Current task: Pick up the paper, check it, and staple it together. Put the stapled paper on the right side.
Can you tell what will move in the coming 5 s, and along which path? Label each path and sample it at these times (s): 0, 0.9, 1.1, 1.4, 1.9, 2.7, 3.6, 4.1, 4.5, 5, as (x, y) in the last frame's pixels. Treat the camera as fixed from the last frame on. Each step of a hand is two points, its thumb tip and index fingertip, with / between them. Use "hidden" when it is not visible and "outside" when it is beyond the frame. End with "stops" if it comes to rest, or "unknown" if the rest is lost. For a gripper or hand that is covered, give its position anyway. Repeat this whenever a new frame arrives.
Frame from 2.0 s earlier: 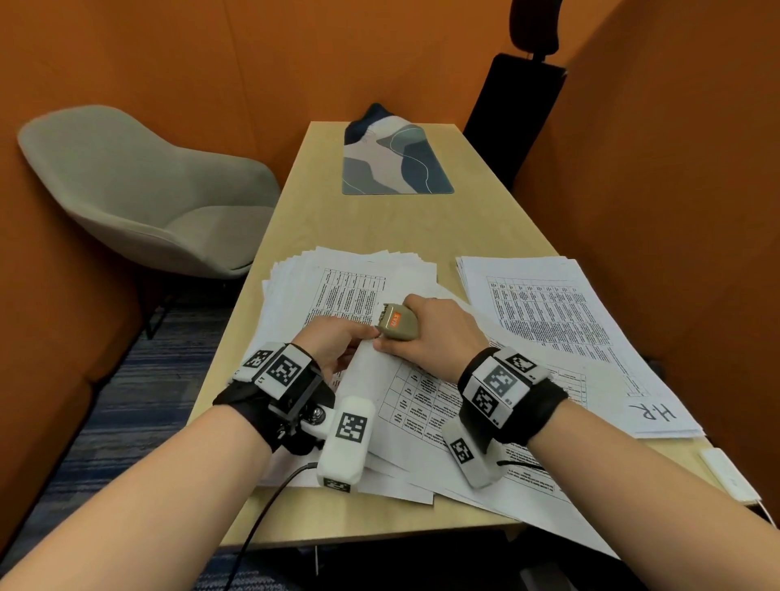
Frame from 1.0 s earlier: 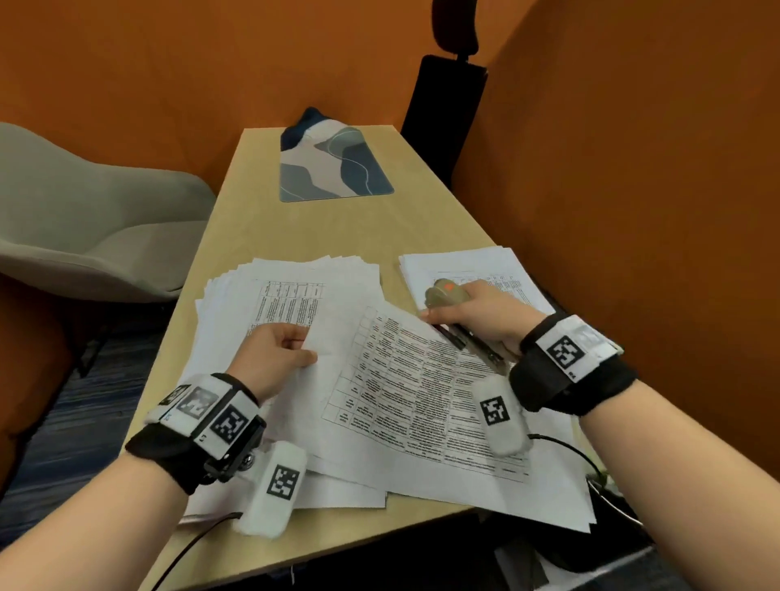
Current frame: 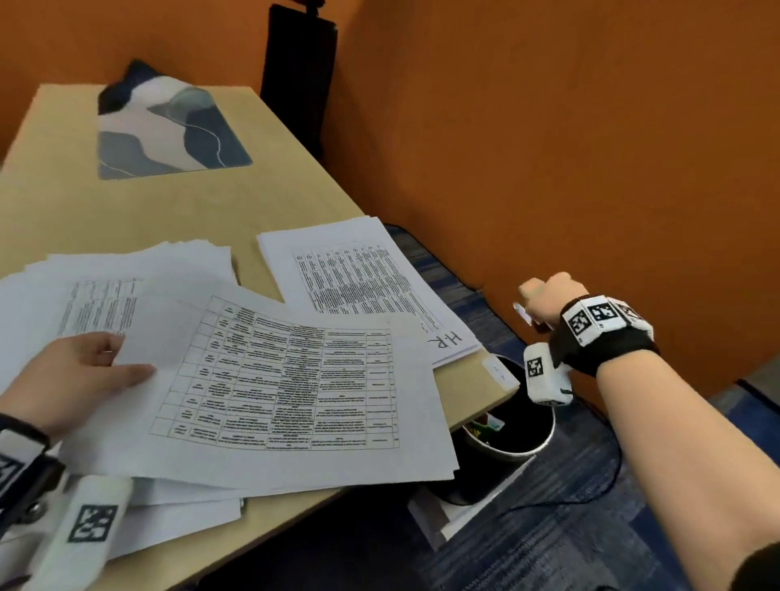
beige stapler: (531, 305) hidden hidden hidden hidden hidden (306, 294) (296, 289) (277, 161) (224, 166)
set of printed sheets: (280, 384) (213, 403) (192, 410) (203, 405) (30, 334) hidden outside (107, 394) (101, 385) (80, 386)
left hand: (147, 380)/(142, 354) (149, 356)/(142, 288) (145, 360)/(142, 274) (150, 345)/(158, 313) outside outside outside (73, 309)/(65, 307) (77, 304)/(80, 300) (77, 304)/(82, 294)
right hand: (529, 308)/(545, 300) (234, 278)/(232, 270) (228, 280)/(228, 274) (210, 276)/(188, 257) (203, 225)/(195, 216) (0, 67)/(68, 51) (130, 23)/outside (292, 303)/(320, 293) (273, 145)/(303, 143) (213, 139)/(245, 138)

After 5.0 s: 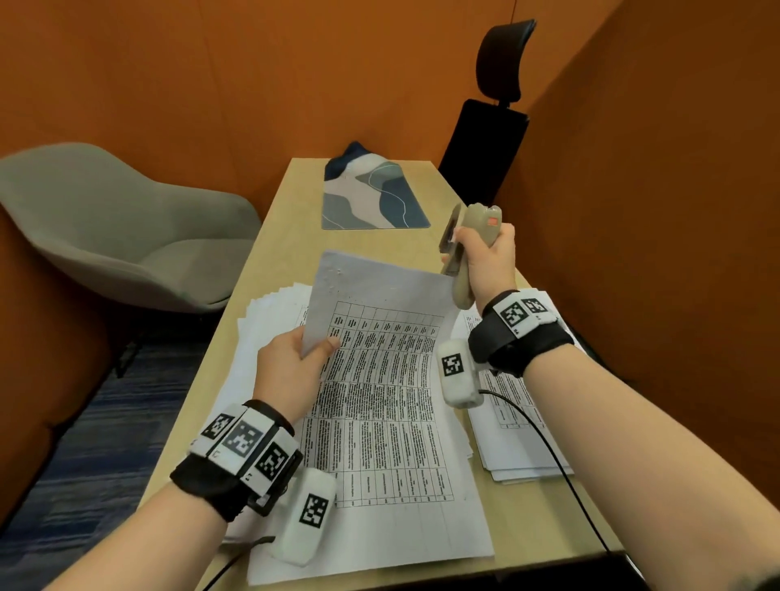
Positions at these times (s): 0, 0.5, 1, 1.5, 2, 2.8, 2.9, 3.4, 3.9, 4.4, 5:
beige stapler: (470, 250) (481, 249) (509, 310) (571, 325) (562, 344) (542, 350) (539, 351) (539, 351) hidden hidden (484, 341)
set of printed sheets: (378, 405) (384, 408) (396, 384) (502, 352) (522, 375) (529, 367) stops
set of printed sheets: (348, 364) (348, 364) (348, 364) (348, 364) (348, 364) (348, 364) (348, 364) (349, 360) (339, 342) (340, 368) (424, 437)
left hand: (334, 331)/(333, 323) (341, 334)/(347, 335) (337, 311)/(338, 307) (432, 330)/(424, 314) (467, 354)/(470, 355) (338, 312)/(335, 320) (346, 314)/(340, 317) (358, 320)/(347, 302) (336, 278)/(327, 264) (284, 249)/(281, 259) (341, 353)/(334, 357)
right hand: (450, 222)/(470, 222) (475, 203)/(468, 228) (485, 243)/(474, 273) (538, 275)/(538, 286) (536, 321)/(550, 330) (430, 323)/(440, 312) (407, 318)/(418, 310) (395, 307)/(401, 298) (389, 273)/(383, 269) (440, 341)/(432, 334) (480, 341)/(493, 340)

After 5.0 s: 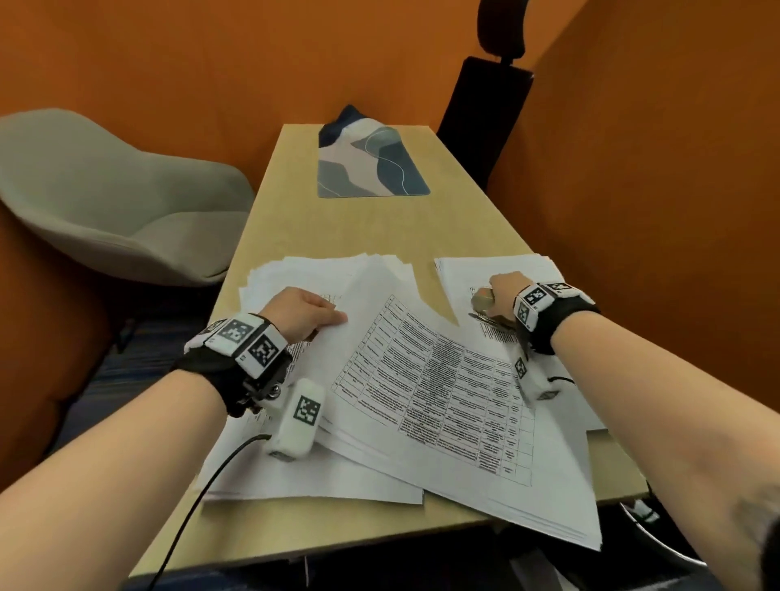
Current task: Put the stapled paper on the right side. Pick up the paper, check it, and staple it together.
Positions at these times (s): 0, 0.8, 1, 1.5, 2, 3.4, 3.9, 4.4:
beige stapler: (487, 307) (382, 321) (375, 325) (362, 332) (361, 340) hidden hidden hidden
set of printed sheets: (439, 392) (429, 420) (425, 423) (425, 419) (426, 426) hidden hidden hidden
left hand: (347, 319)/(340, 323) (348, 325)/(354, 332) (348, 327)/(355, 333) (337, 330)/(336, 343) (339, 340)/(334, 353) unknown
right hand: (485, 306)/(498, 305) (360, 340)/(381, 328) (352, 345)/(372, 330) (337, 341)/(367, 326) (340, 350)/(363, 327) unknown

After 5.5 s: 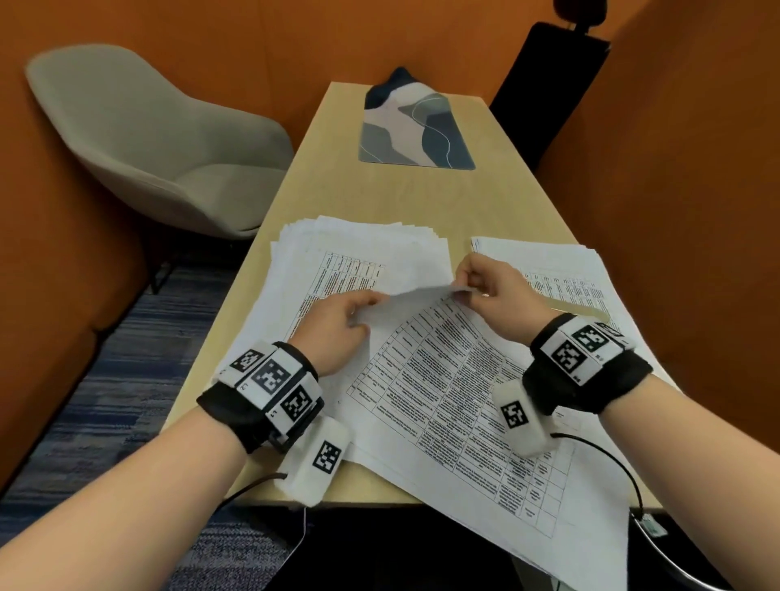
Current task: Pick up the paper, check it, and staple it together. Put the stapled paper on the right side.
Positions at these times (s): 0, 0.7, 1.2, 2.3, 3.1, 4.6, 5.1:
beige stapler: (573, 310) (573, 310) (573, 310) (573, 310) (573, 310) (573, 310) (531, 310)
set of printed sheets: (463, 408) (462, 412) (462, 411) (486, 295) (404, 192) (424, 305) (416, 336)
left hand: (359, 328)/(393, 296) (372, 326)/(395, 271) (379, 323)/(398, 283) (364, 224)/(315, 151) (330, 92)/(332, 58) (366, 203)/(355, 198) (374, 247)/(369, 256)
right hand: (460, 295)/(457, 288) (437, 287)/(447, 279) (431, 280)/(441, 271) (511, 218)/(514, 209) (483, 126)/(504, 10) (520, 145)/(508, 128) (528, 310)/(542, 305)

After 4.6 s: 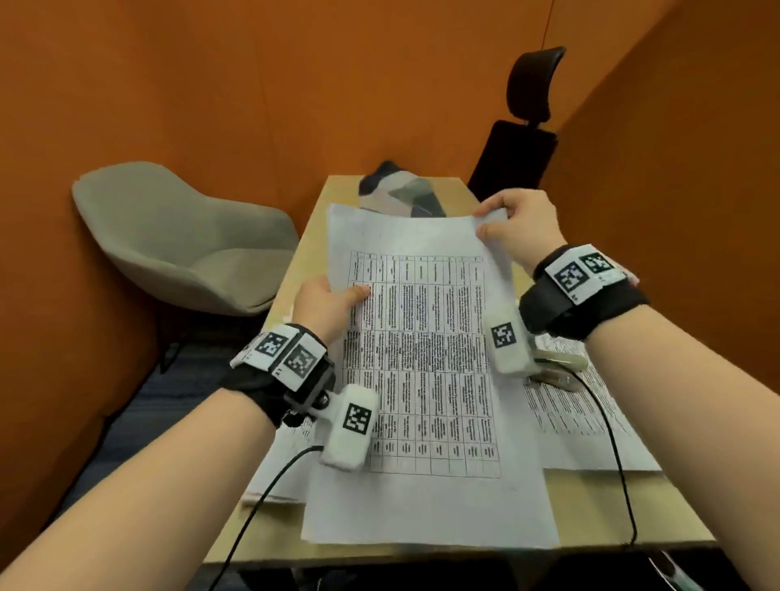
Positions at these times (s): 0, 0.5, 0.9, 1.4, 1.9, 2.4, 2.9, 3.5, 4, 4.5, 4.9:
beige stapler: (556, 368) (517, 361) (549, 220) (503, 242) (528, 245) (547, 244) (507, 366) (615, 358) (595, 346) (577, 354) (562, 360)
set of printed sheets: (420, 363) (417, 391) (422, 396) (419, 397) (424, 400) (427, 403) (418, 355) (548, 379) (549, 383) (547, 389) (547, 389)
left hand: (366, 282)/(356, 278) (374, 316)/(371, 324) (385, 320)/(386, 333) (390, 320)/(390, 346) (390, 321)/(384, 349) (390, 322)/(394, 338) (372, 282)/(373, 281) (484, 364)/(482, 345) (502, 357)/(484, 330) (373, 322)/(369, 322) (383, 330)/(383, 316)
right hand: (484, 229)/(473, 217) (517, 362)/(529, 356) (525, 207)/(542, 196) (479, 225)/(484, 228) (513, 212)/(510, 228) (539, 206)/(538, 218) (469, 331)/(468, 345) (580, 323)/(587, 335) (576, 328)/(592, 340) (508, 357)/(514, 352) (406, 359)/(419, 331)

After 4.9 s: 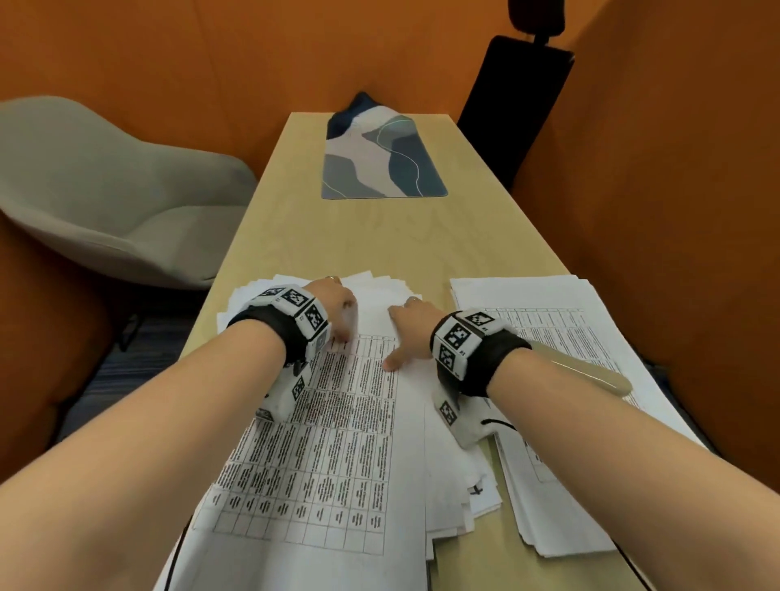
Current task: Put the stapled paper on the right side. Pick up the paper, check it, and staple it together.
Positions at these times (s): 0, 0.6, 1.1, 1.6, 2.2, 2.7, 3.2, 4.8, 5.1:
beige stapler: (583, 369) hidden hidden hidden (520, 332) (395, 388) (385, 395) (408, 422) (500, 428)
set of printed sheets: (323, 439) (313, 443) (266, 569) outside outside outside outside outside outside
left hand: (350, 328)/(351, 307) (352, 314)/(344, 290) (317, 275)/(303, 270) (323, 369)/(307, 393) (329, 393)/(335, 390) (339, 390)/(349, 399) (340, 406)/(349, 407) (351, 438)/(361, 423) (343, 430)/(353, 413)
right hand: (379, 367)/(398, 325) (407, 310)/(403, 279) (387, 305)/(386, 264) (500, 382)/(475, 356) (519, 352)/(531, 319) (363, 418)/(404, 374) (353, 423)/(395, 384) (350, 434)/(373, 417) (436, 430)/(458, 417)

